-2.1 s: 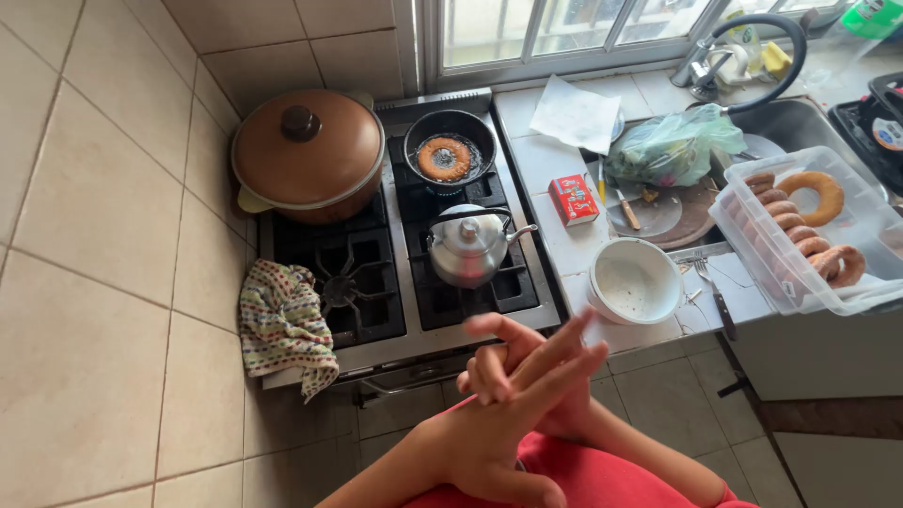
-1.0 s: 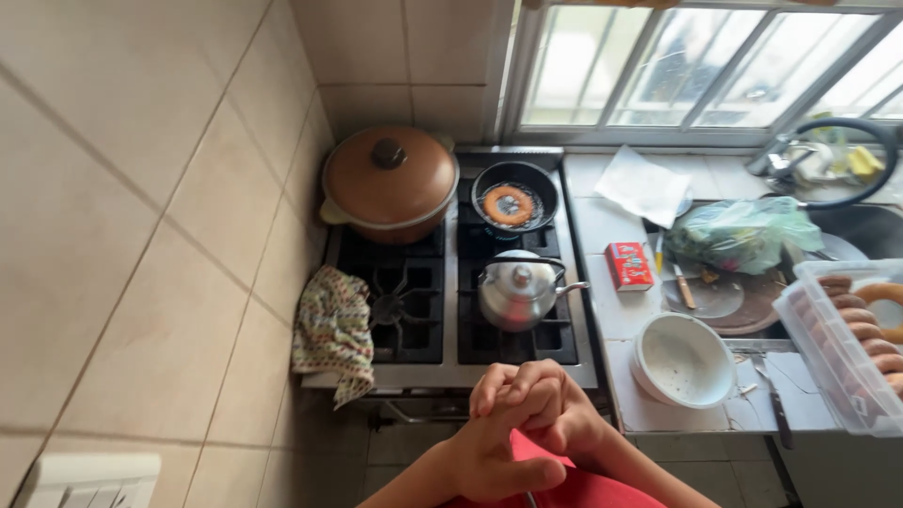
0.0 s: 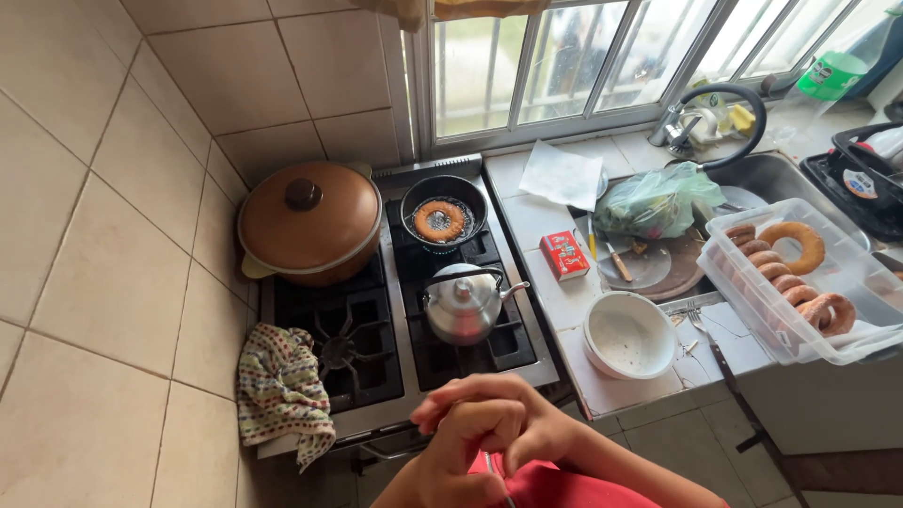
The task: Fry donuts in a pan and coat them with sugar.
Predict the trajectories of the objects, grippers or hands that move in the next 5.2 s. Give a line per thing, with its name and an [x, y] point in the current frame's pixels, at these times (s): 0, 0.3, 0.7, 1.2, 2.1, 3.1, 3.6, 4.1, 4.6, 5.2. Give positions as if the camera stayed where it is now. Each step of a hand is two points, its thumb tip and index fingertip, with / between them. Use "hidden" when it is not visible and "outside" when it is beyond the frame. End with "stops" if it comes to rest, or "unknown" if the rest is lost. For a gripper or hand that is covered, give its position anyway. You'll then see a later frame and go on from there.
black-handled fork: [710, 343] [710, 343] [710, 343] [710, 343] [710, 343] [710, 299] [575, 243] [455, 208] [466, 212] [490, 205]
golden fried donut: [439, 222] [439, 222] [439, 222] [439, 222] [439, 222] [439, 222] [439, 222] [439, 225] [432, 223] [459, 214]
left hand: [511, 490]/[478, 455] [504, 481]/[504, 451] [513, 507]/[508, 503] [442, 467]/[483, 453] [493, 411]/[508, 407] [447, 400]/[440, 406] [473, 375]/[473, 370] [437, 404]/[439, 393] [436, 394]/[435, 385] [444, 390]/[445, 384]
right hand: [518, 473]/[450, 409] [466, 443]/[441, 406] [479, 469]/[422, 389] [473, 413]/[452, 398] [517, 378]/[513, 352] [715, 317]/[726, 318] [583, 251]/[594, 246] [454, 211]/[457, 202] [489, 209]/[487, 206] [525, 202]/[519, 197]

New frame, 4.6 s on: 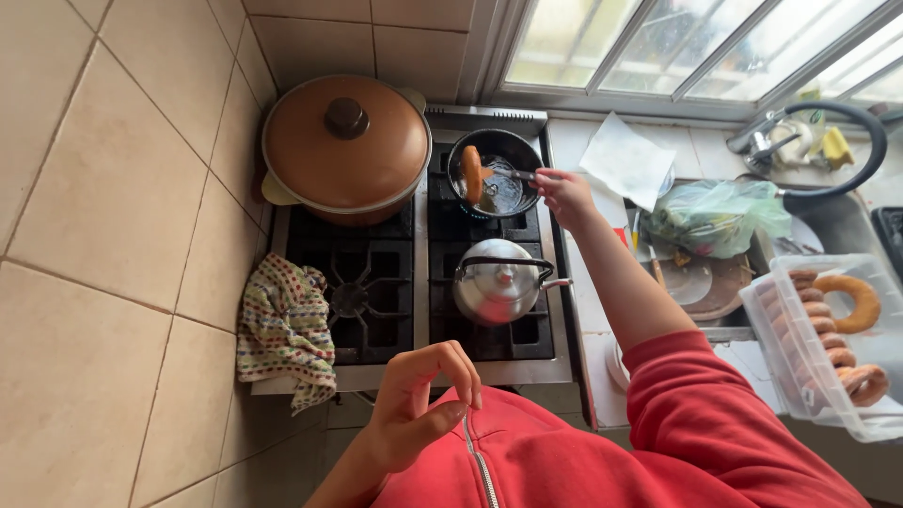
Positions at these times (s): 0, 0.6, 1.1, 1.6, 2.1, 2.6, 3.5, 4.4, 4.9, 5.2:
black-handled fork: [514, 174] [545, 175] [554, 175] [556, 178] [537, 159] [585, 196] [732, 384] stops
golden fried donut: [471, 174] [505, 174] [513, 174] [513, 182] [495, 179] stops
left hand: [458, 410]/[459, 401] [469, 411]/[471, 403] [473, 424]/[475, 416] [477, 427]/[477, 417] [456, 428]/[459, 415] [475, 426]/[486, 414] [856, 479]/[846, 471] [820, 433]/[789, 436] [716, 383]/[706, 402] [706, 422]/[694, 430]
right hand: [538, 175]/[536, 171] [581, 181]/[576, 173] [588, 183]/[585, 175] [589, 178]/[585, 175] [542, 159]/[544, 158] [612, 210]/[611, 208] [709, 417]/[723, 424] [875, 387]/[902, 426] [727, 381]/[752, 406] [797, 326]/[824, 368]

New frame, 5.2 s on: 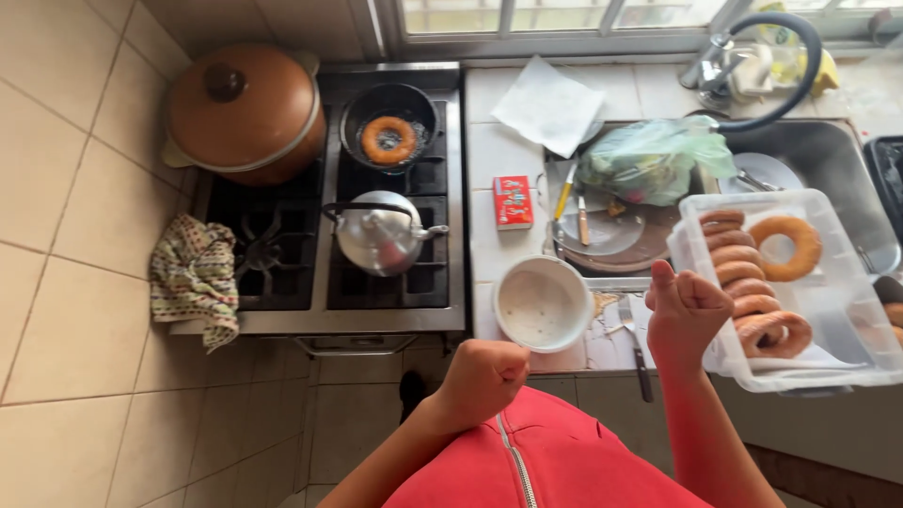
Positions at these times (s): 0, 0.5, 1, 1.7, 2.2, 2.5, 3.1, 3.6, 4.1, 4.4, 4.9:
left hand: [524, 367]/[502, 373] [425, 311]/[389, 328] [406, 323]/[378, 324] [347, 335]/[360, 329] [319, 350]/[347, 336] [294, 351]/[347, 330] [300, 346]/[338, 329] [315, 341]/[343, 326] [319, 332]/[347, 318] [325, 335]/[347, 323] [318, 376]/[340, 336]
right hand: [657, 269]/[683, 315] [495, 279]/[516, 315] [421, 302]/[452, 328] [384, 339]/[396, 349] [365, 329]/[380, 339] [362, 339]/[381, 346] [353, 332]/[359, 329] [363, 324]/[372, 334] [322, 378]/[347, 357] [330, 381]/[349, 354] [356, 347]/[372, 349]

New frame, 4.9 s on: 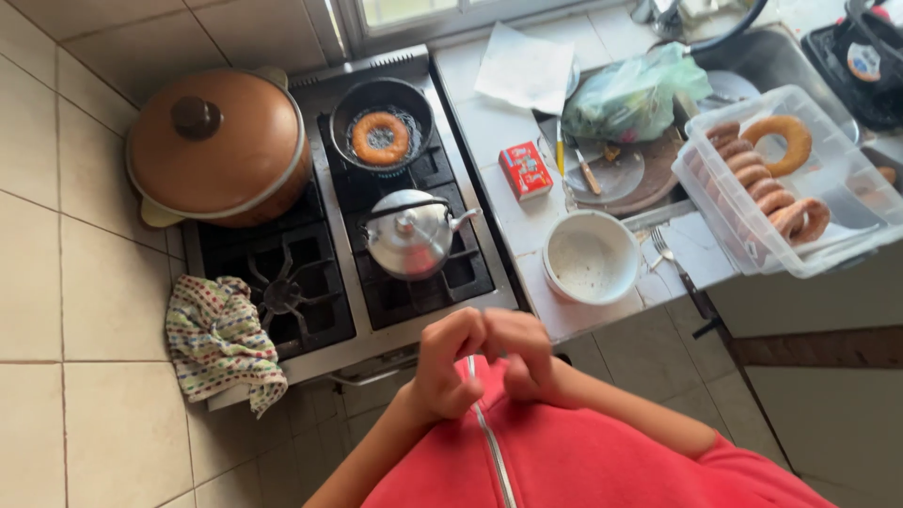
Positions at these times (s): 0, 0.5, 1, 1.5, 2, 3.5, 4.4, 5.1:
black-handled fork: [677, 268] [677, 268] [685, 245] [690, 228] [407, 117] [411, 90] [424, 69] [418, 63]
golden fried donut: [380, 138] [380, 138] [380, 138] [380, 138] [366, 140] [366, 103] [374, 79] [371, 74]
left hand: [483, 400]/[461, 356] [483, 419]/[462, 352] [375, 367]/[386, 343] [394, 358]/[409, 343] [425, 345]/[436, 328] [418, 345]/[438, 323] [415, 355]/[438, 330] [408, 354]/[437, 331]
right hand: [503, 358]/[499, 357] [482, 313]/[479, 342] [664, 252]/[685, 249] [702, 234]/[705, 237] [424, 114]/[425, 112] [467, 81]/[453, 81] [476, 66]/[462, 65] [476, 60]/[461, 58]

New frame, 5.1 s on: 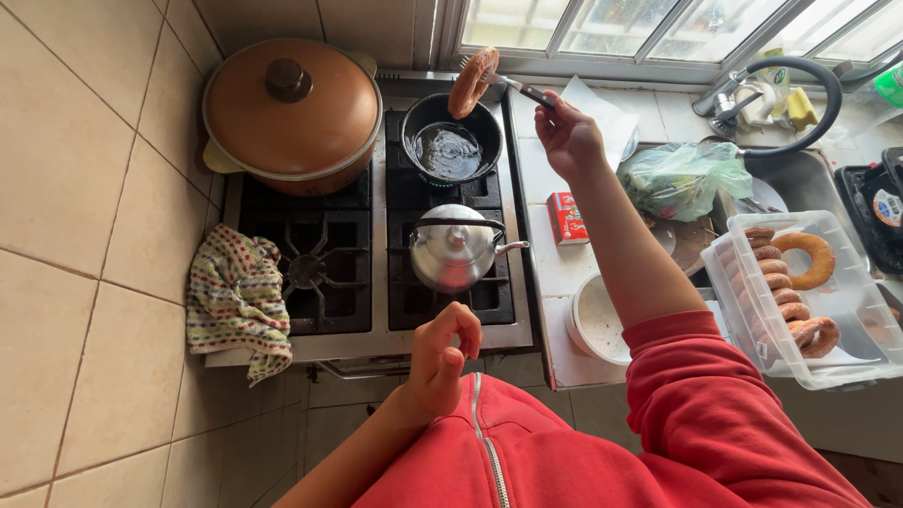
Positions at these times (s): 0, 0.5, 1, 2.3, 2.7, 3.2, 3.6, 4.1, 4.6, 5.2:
black-handled fork: [515, 85] [508, 106] [509, 102] [604, 127] [684, 244] [719, 373] hidden hidden hidden hidden
golden fried donut: [473, 82] [473, 101] [473, 90] [576, 117] [573, 70] stops
left hand: [453, 355]/[472, 341] [451, 349]/[471, 339] [454, 338]/[472, 332] [425, 316]/[449, 321] [527, 274]/[530, 298] outside/[891, 458] outside outside outside outside
right hand: [561, 98]/[548, 92] [550, 116]/[538, 112] [551, 116]/[539, 108] [636, 126]/[631, 128] [697, 278]/[704, 278] [723, 392]/[744, 408] outside outside outside outside

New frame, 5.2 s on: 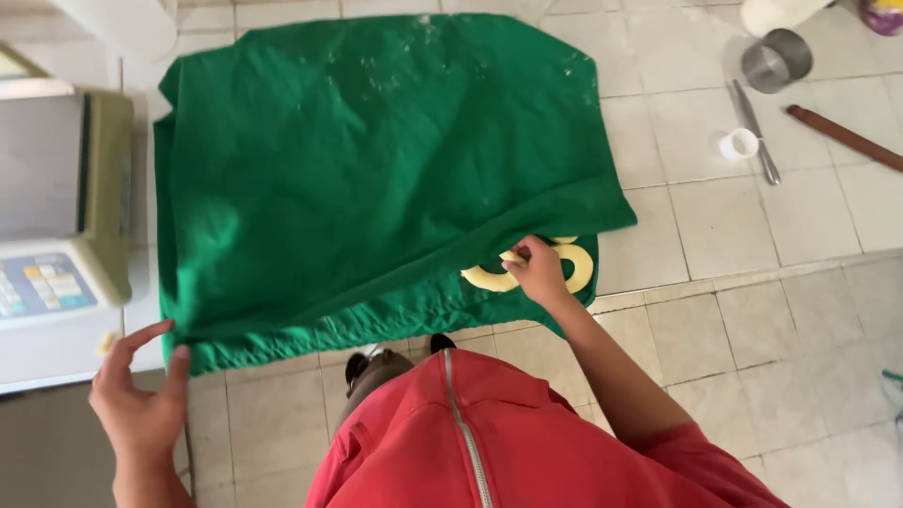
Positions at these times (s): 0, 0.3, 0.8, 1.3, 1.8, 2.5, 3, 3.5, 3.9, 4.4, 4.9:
raw dough ring: [492, 270] [495, 338] [447, 471] outside outside outside outside outside outside outside outside
green cover cloth: [384, 176] [368, 219] [387, 203] [360, 211] outside hidden hidden hidden hidden hidden hidden
left hand: [174, 351]/[171, 332] [395, 399]/[380, 357] [429, 479]/[441, 437] outside outside outside unknown
right hand: [504, 264]/[513, 250] [501, 344]/[500, 329] [539, 227]/[518, 199] [557, 294]/[552, 283] outside outside outside outside outside unknown

